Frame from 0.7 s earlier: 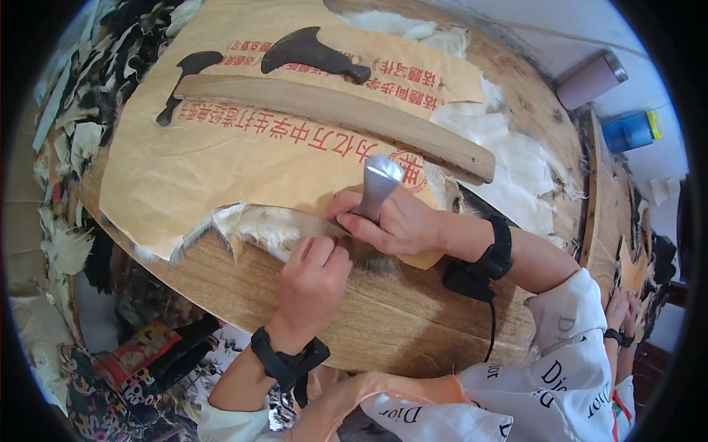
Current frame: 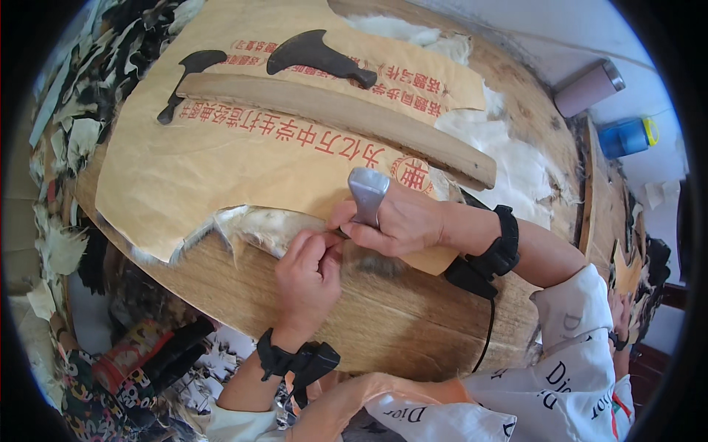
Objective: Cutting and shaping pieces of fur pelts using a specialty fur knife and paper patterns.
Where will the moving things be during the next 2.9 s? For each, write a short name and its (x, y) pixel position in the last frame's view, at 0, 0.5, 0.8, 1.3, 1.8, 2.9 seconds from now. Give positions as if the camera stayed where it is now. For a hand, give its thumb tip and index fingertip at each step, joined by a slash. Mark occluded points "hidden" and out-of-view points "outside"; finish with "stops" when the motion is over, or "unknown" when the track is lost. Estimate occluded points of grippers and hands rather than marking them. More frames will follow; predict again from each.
silver-handled fur knife: (366, 200) (343, 207) (324, 200) (301, 195) (268, 193) (273, 167)
tan and white fur scrap: (285, 230) (279, 233) (275, 234) (303, 257) (254, 260) (83, 256)
left hand: (333, 253)/(337, 244) (327, 250)/(329, 247) (322, 252)/(322, 246) (307, 261)/(310, 249) (224, 272)/(226, 258) (59, 251)/(69, 229)
right hand: (355, 234)/(348, 226) (328, 228)/(320, 224) (308, 225)/(302, 222) (288, 224)/(277, 216) (271, 219)/(265, 215) (244, 205)/(267, 193)

